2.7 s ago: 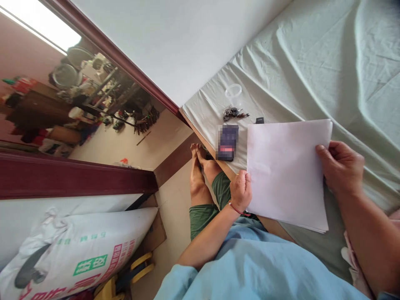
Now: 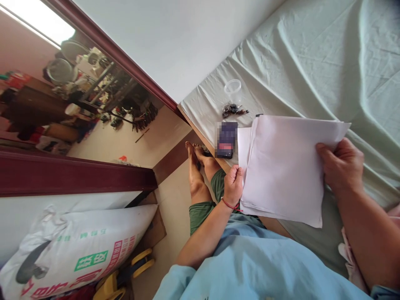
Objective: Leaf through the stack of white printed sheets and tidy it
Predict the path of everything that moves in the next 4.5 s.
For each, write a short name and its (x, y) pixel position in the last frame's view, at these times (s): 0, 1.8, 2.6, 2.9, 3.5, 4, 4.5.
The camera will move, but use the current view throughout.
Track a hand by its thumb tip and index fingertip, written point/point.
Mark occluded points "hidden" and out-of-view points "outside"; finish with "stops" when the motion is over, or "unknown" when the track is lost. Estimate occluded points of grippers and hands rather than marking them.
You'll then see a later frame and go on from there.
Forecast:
stack of white printed sheets: (283, 170) (284, 172) (267, 172) (268, 173) (284, 173) stops
white paper sheet: (288, 169) hidden (313, 166) (318, 169) (289, 172) stops
left hand: (242, 168)/(243, 175) (249, 170)/(246, 173) (241, 169)/(239, 167) (241, 169)/(244, 167) (243, 170)/(246, 169) (245, 170)/(250, 170) (249, 172)/(247, 174)

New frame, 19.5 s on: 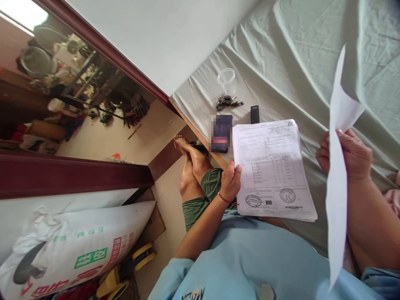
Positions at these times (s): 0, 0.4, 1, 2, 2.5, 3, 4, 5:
white paper sheet: hidden hidden (284, 171) (283, 172) (296, 149) hidden hidden (279, 174)
left hand: (239, 165)/(237, 172) (241, 165)/(239, 172) (243, 163)/(238, 160) (239, 163)/(236, 156) (237, 163)/(239, 159) (244, 168)/(245, 164) stops

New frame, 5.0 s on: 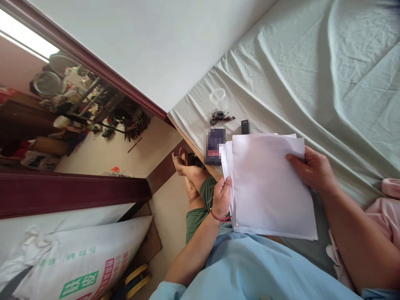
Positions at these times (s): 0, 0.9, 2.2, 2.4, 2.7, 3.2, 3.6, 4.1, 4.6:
white paper sheet: (271, 185) (271, 185) (268, 186) (268, 186) (266, 185) (264, 184) stops
right hand: (288, 157)/(286, 155) (287, 157)/(285, 155) (289, 154)/(291, 156) (289, 154)/(291, 157) (290, 153)/(293, 145) (291, 153)/(288, 150) (290, 153)/(290, 152) (287, 156)/(286, 156) (286, 157)/(289, 165)

